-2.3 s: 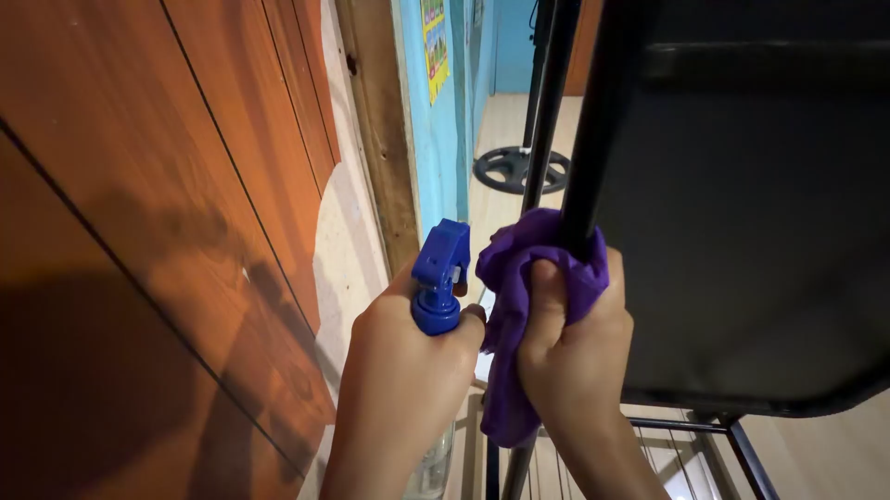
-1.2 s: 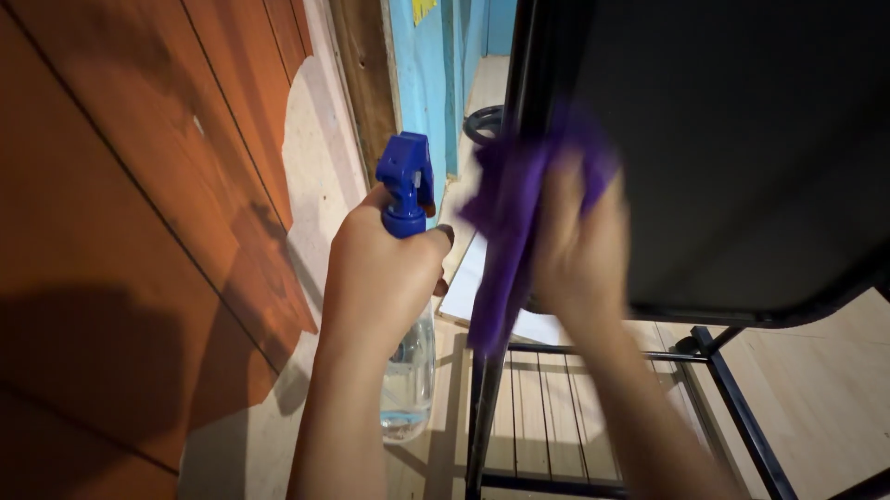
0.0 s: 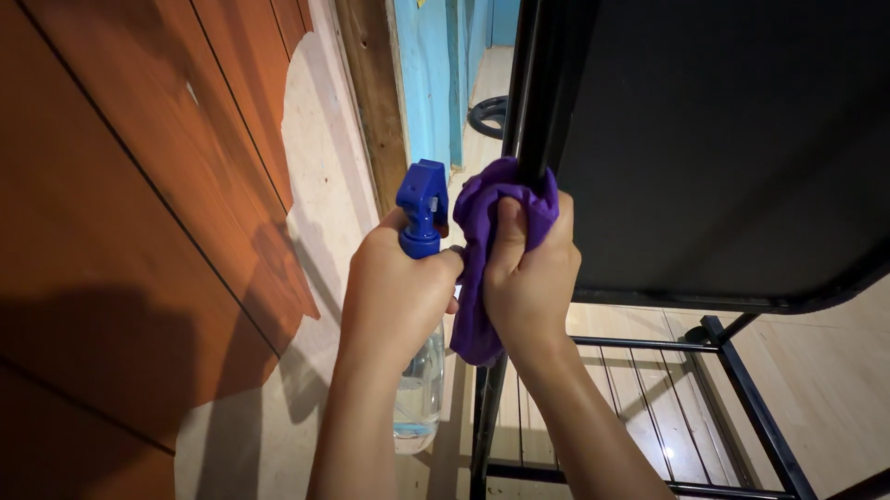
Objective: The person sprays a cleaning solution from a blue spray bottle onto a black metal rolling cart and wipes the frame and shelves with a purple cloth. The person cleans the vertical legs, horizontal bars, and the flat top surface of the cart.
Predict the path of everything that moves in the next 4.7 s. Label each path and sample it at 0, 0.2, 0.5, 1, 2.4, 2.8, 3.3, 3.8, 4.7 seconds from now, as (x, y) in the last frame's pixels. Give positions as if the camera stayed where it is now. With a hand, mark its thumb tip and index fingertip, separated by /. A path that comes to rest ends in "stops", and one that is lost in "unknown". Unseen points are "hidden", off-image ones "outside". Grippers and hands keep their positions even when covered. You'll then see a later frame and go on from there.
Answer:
clear spray bottle with blue trigger head: (420, 243) (426, 257) (423, 288) (450, 327) (425, 326) (435, 321) (437, 320) (435, 327) (440, 335)
purple cloth: (489, 239) (490, 265) (493, 286) (600, 297) (532, 311) (499, 266) (505, 333) (507, 336) (505, 357)
left hand: (455, 253)/(444, 238) (460, 265)/(453, 243) (453, 296)/(447, 281) (471, 333)/(460, 291) (454, 321)/(434, 291) (460, 317)/(450, 284) (465, 321)/(458, 308) (468, 331)/(454, 314) (472, 339)/(461, 323)
right hand: (512, 204)/(524, 196) (512, 234)/(522, 220) (512, 271)/(514, 253) (678, 292)/(635, 272) (555, 298)/(552, 275) (525, 246)/(518, 231) (537, 291)/(491, 299) (497, 296)/(492, 299) (508, 320)/(484, 320)

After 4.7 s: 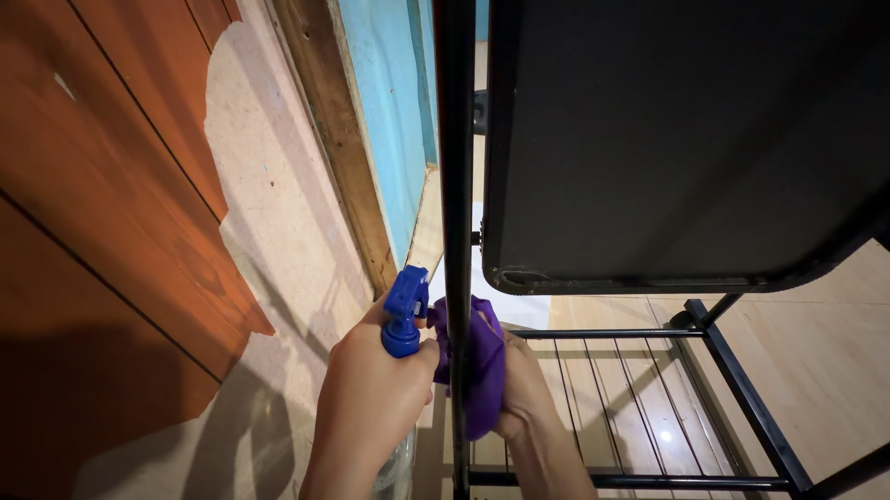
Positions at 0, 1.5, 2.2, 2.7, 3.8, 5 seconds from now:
clear spray bottle with blue trigger head: (400, 342) (361, 351) (355, 362) (354, 362) (366, 376) (387, 378)
purple cloth: (478, 358) (451, 390) (453, 352) (466, 256) (472, 339) (455, 400)
left hand: (435, 343)/(423, 326) (395, 347)/(381, 337) (389, 356)/(377, 341) (389, 356)/(376, 342) (395, 371)/(384, 359) (413, 381)/(403, 359)
right hand: (479, 318)/(455, 320) (457, 367)/(478, 344) (456, 332)/(485, 297) (457, 277)/(450, 238) (458, 337)/(496, 307) (459, 369)/(474, 363)

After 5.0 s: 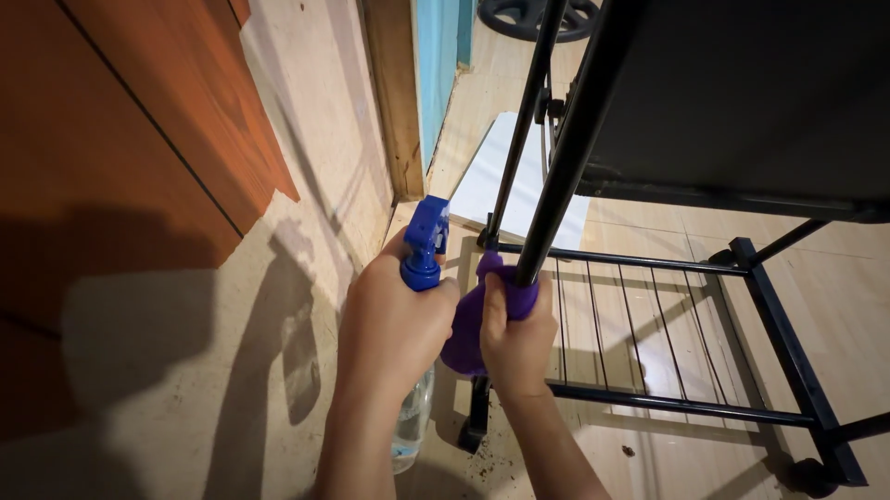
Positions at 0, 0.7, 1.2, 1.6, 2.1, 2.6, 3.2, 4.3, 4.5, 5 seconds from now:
clear spray bottle with blue trigger head: (420, 274) (413, 284) (419, 294) (424, 299) (429, 303) (427, 310) (426, 313) (430, 327) stops
purple cloth: (483, 312) (512, 356) (483, 331) (505, 379) (494, 326) (484, 406) (501, 393) (485, 418) (496, 416) (525, 398)
left hand: (452, 278)/(438, 256) (447, 286)/(435, 276) (450, 298)/(439, 289) (454, 304)/(442, 294) (457, 309)/(446, 299) (455, 311)/(444, 302) (453, 315)/(441, 306) (457, 331)/(446, 319) stops
right hand: (492, 281)/(507, 276) (553, 317)/(549, 321) (491, 319)/(515, 303) (526, 334)/(532, 339) (485, 314)/(502, 312) (485, 374)/(504, 377) (500, 396)/(507, 363) (501, 433)/(499, 410) (513, 430)/(502, 404) (525, 395)/(508, 359)

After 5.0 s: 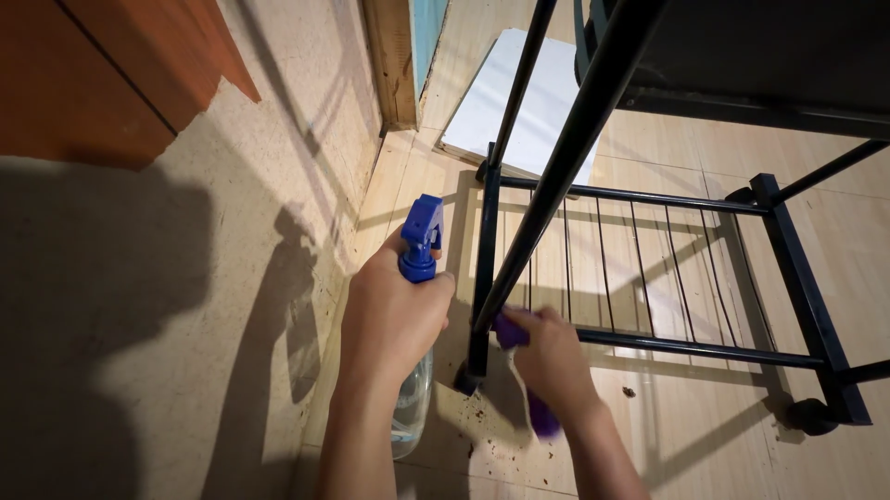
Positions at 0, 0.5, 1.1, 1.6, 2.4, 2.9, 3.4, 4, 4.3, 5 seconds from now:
clear spray bottle with blue trigger head: (417, 267) (416, 268) (414, 266) (367, 268) (359, 274) (367, 272) (367, 272) (371, 272) (378, 275) (384, 277)
purple cloth: (519, 344) (513, 373) (505, 345) (474, 314) (467, 332) (537, 356) (512, 341) (510, 437) (511, 428) (528, 422)
left hand: (446, 275)/(436, 260) (441, 278)/(432, 261) (432, 283)/(431, 259) (398, 272)/(386, 255) (389, 277)/(380, 264) (396, 281)/(387, 266) (396, 281)/(387, 265) (402, 277)/(392, 262) (400, 292)/(398, 270) (407, 293)/(401, 273)
right hand: (519, 342)/(502, 304) (517, 374)/(501, 360) (493, 380)/(489, 335) (440, 342)/(444, 326) (432, 358)/(443, 344) (513, 309)/(495, 284) (507, 358)/(488, 338) (497, 386)/(489, 377) (482, 371)/(461, 347) (508, 357)/(504, 346)

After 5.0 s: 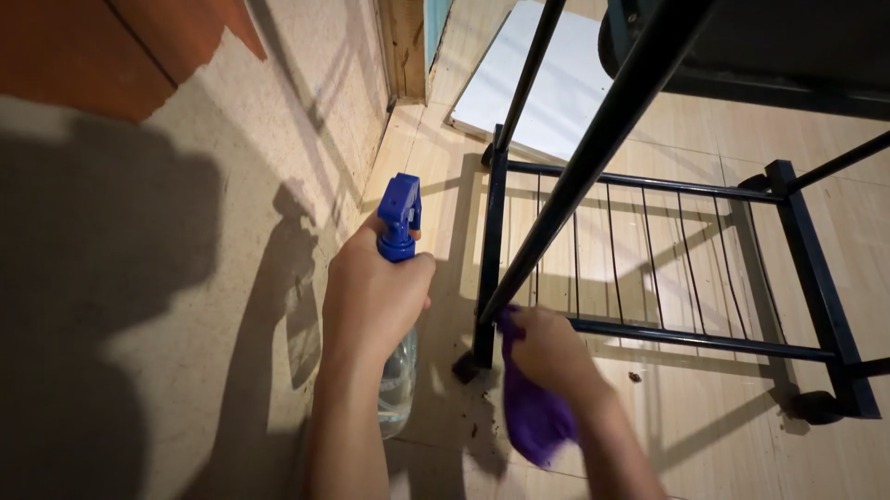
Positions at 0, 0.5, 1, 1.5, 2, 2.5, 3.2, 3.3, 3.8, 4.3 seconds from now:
clear spray bottle with blue trigger head: (396, 249) (393, 249) (414, 254) (458, 294) (449, 296) (419, 288) (416, 284) (414, 283) (415, 282) (418, 276)
purple cloth: (533, 403) (456, 416) (495, 422) (556, 391) (618, 209) (494, 262) (515, 249) (496, 278) (498, 339) (494, 301)
left hand: (419, 266)/(414, 246) (420, 258)/(414, 239) (437, 274)/(437, 248) (486, 291)/(475, 276) (478, 294)/(464, 266) (453, 274)/(439, 268) (453, 271)/(434, 264) (452, 270)/(432, 259) (446, 277)/(432, 276) (448, 269)/(433, 257)
right hand: (516, 338)/(511, 327) (452, 393)/(436, 380) (479, 388)/(486, 389) (545, 347)/(547, 357) (648, 236)/(671, 121) (481, 261)/(508, 247) (501, 245)/(542, 205) (478, 276)/(508, 253) (513, 306)/(516, 299) (500, 322)/(489, 302)

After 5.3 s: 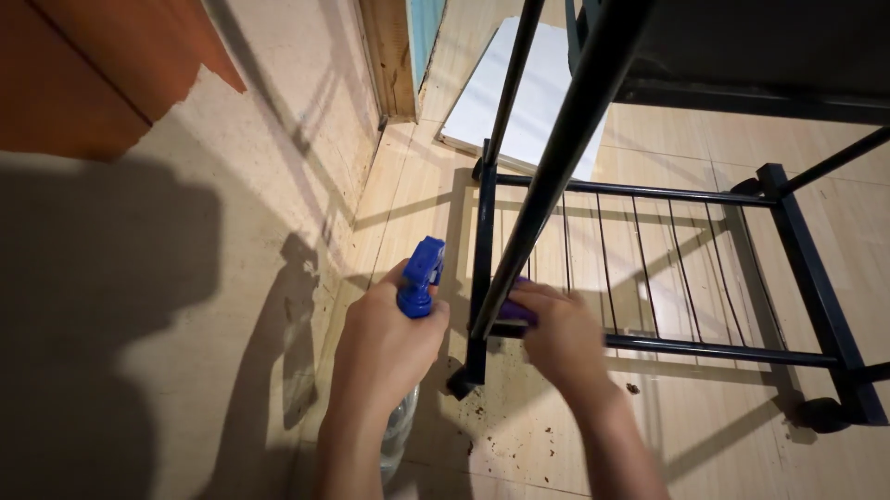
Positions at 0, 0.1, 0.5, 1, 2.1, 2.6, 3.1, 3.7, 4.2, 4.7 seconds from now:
clear spray bottle with blue trigger head: (414, 303) (425, 294) (430, 269) (435, 263) (435, 232) (436, 226) (432, 227) (437, 239) (412, 309) (415, 304)
purple cloth: (517, 303) (485, 298) (497, 316) (516, 278) (465, 222) (463, 257) hidden hidden (471, 310) (475, 194)
left hand: (442, 298)/(434, 295) (453, 292)/(443, 279) (451, 282)/(449, 264) (453, 279)/(454, 253) (445, 244)/(443, 229) (443, 237)/(440, 210) (459, 227)/(446, 232) (453, 249)/(447, 226) (466, 236)/(457, 257) (467, 235)/(460, 248)
right hand: (537, 326)/(503, 303) (502, 335)/(481, 318) (503, 349)/(478, 321) (502, 260)/(466, 235) (471, 260)/(451, 240) (477, 288)/(458, 262) (505, 170)/(500, 184) (472, 285)/(480, 264) (462, 312)/(472, 282) (476, 190)/(479, 175)

